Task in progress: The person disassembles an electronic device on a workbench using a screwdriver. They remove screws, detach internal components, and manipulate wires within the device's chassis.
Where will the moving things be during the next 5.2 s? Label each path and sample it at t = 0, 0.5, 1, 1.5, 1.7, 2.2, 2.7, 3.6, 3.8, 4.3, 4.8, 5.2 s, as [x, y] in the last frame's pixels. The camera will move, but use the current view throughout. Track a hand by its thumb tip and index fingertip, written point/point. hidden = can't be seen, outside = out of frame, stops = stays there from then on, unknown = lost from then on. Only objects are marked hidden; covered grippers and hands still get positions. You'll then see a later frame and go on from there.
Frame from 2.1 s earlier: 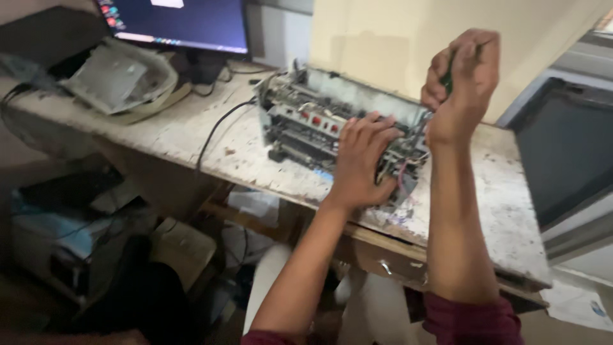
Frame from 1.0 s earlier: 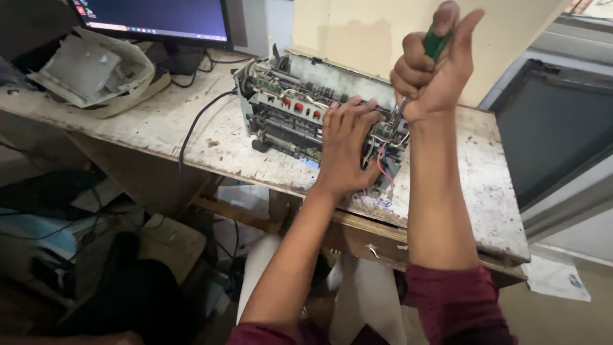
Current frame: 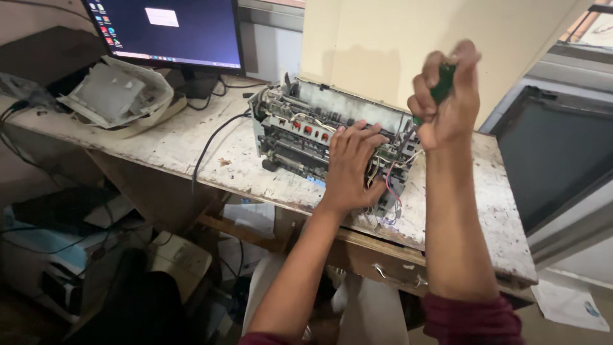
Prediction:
left hand: [383, 177]/[384, 139] [384, 177]/[383, 139] [387, 176]/[386, 139] [407, 135]/[411, 134] [416, 140]/[410, 140] [416, 142]/[407, 140] [417, 140]/[413, 138] [418, 140]/[406, 139] [418, 137]/[417, 134] [416, 138]/[404, 136] [402, 128]/[403, 127] [402, 132]/[404, 131]
right hand: [478, 56]/[453, 70] [466, 60]/[444, 62] [452, 58]/[439, 58] [459, 59]/[435, 57] [438, 64]/[435, 53] [412, 68]/[443, 36] [422, 67]/[440, 44] [431, 66]/[446, 45] [419, 75]/[442, 45] [409, 89]/[446, 44] [406, 93]/[439, 54] [417, 85]/[455, 48]

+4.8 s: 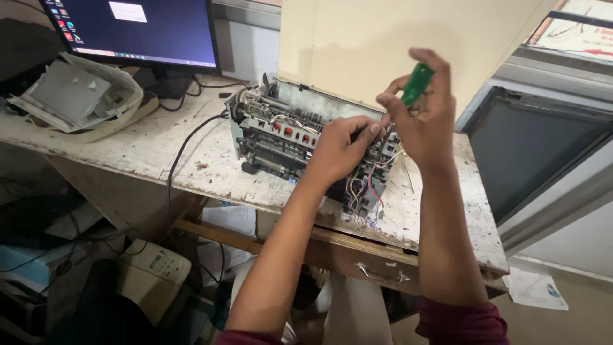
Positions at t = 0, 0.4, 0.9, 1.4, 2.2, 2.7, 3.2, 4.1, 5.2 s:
green-handled screwdriver: [405, 105] [412, 102] [404, 102] [402, 106] [422, 90] [444, 220] [399, 240] [384, 228] [458, 201]
left hand: [379, 128]/[380, 127] [379, 132]/[381, 132] [384, 141]/[386, 136] [393, 138]/[388, 136] [372, 134]/[380, 131] [370, 171]/[365, 157] [350, 183]/[357, 170] [366, 181]/[359, 175] [363, 178]/[358, 175]
right hand: [381, 93]/[412, 54] [392, 85]/[428, 48] [383, 91]/[412, 52] [393, 82]/[424, 40] [409, 74]/[453, 24] [435, 234]/[452, 217] [382, 242]/[402, 245] [366, 231]/[380, 227] [479, 197]/[474, 198]

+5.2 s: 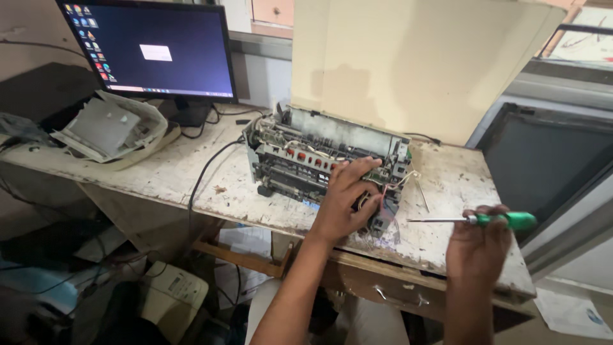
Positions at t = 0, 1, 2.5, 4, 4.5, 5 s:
green-handled screwdriver: [479, 220] [458, 215] [458, 215] [456, 216] [341, 96] [301, 78]
open printer chassis: [326, 168] [326, 168] [347, 170] [364, 181] stops
left hand: [379, 198]/[374, 195] [182, 173]/[177, 176] [344, 169]/[330, 134] [309, 188]/[302, 161] [305, 185]/[296, 157] [306, 187]/[297, 158]
right hand: [501, 216]/[496, 217] [475, 216]/[459, 216] [476, 213]/[459, 216] [458, 216]/[513, 222] [329, 84]/[359, 45] [286, 75]/[300, 21]

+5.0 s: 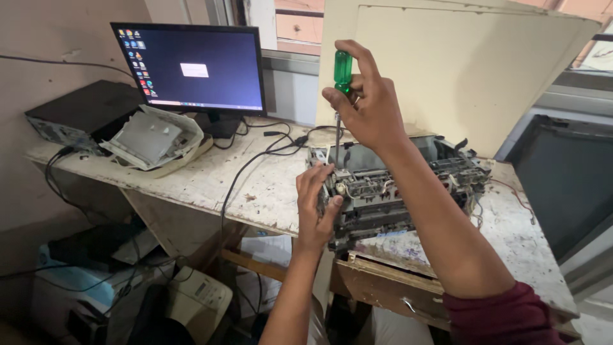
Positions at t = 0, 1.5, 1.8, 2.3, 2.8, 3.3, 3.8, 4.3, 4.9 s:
green-handled screwdriver: [341, 94] [336, 105] [338, 106] [341, 103] [342, 108] [324, 109] [335, 110] [332, 111] [334, 105]
left hand: [341, 197]/[332, 168] [341, 193]/[330, 166] [341, 194]/[331, 166] [340, 194]/[330, 166] [338, 195]/[330, 167] [336, 191]/[335, 168] [332, 141]/[346, 147] stops
right hand: [326, 92]/[342, 43] [329, 53]/[320, 52] [329, 53]/[322, 51] [331, 55]/[328, 58] [339, 53]/[333, 58] [307, 56]/[300, 61] [326, 59]/[320, 66] [326, 52]/[318, 66] [334, 56]/[326, 54]

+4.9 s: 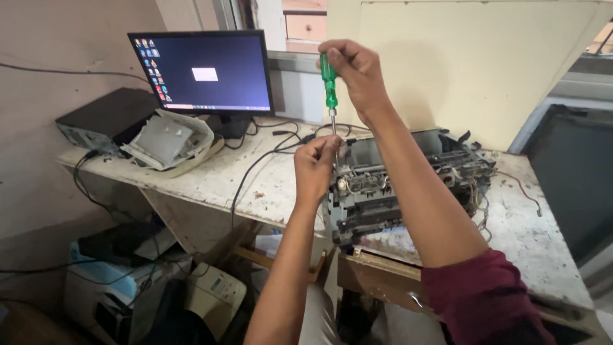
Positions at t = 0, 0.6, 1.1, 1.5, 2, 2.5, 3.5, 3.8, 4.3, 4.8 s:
green-handled screwdriver: [331, 102] [335, 102] [334, 103] [337, 103] [337, 103] [338, 104] [391, 112] [383, 136] [384, 134] [402, 126]
left hand: [335, 138]/[342, 144] [334, 133]/[345, 132] [340, 133]/[339, 133] [344, 134]/[343, 136] [343, 137]/[342, 139] [347, 143]/[349, 147] [339, 167]/[339, 154] [274, 170]/[268, 161] [239, 177]/[244, 161] [341, 212]/[337, 180]
right hand: [329, 53]/[322, 52] [343, 59]/[331, 51] [333, 62]/[327, 48] [335, 67]/[328, 48] [336, 66]/[330, 48] [347, 62]/[334, 48] [416, 79]/[414, 69] [401, 103]/[397, 97] [401, 101]/[397, 96] [427, 96]/[429, 73]

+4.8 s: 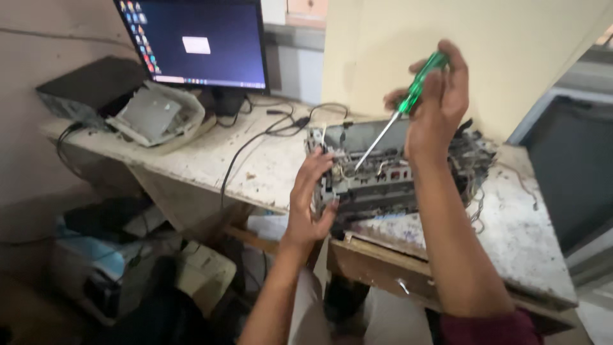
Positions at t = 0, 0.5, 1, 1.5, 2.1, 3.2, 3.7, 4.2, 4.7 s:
green-handled screwdriver: [405, 106] [357, 134] [356, 137] [360, 117] [341, 122] [337, 139] [351, 137] [343, 130] [342, 125]
left hand: [335, 197]/[332, 163] [341, 189]/[335, 169] [339, 190]/[333, 173] [337, 186]/[336, 172] [343, 154]/[343, 161] [339, 161]/[347, 167] [351, 163]/[348, 163] [352, 166]/[345, 160] [348, 165]/[339, 155]
right hand: [436, 73]/[439, 47] [358, 118]/[364, 84] [359, 118]/[365, 83] [355, 86]/[350, 89] [351, 84]/[342, 98] [330, 93]/[326, 97] [325, 120]/[324, 107] [338, 139]/[344, 121] [307, 111]/[308, 83]

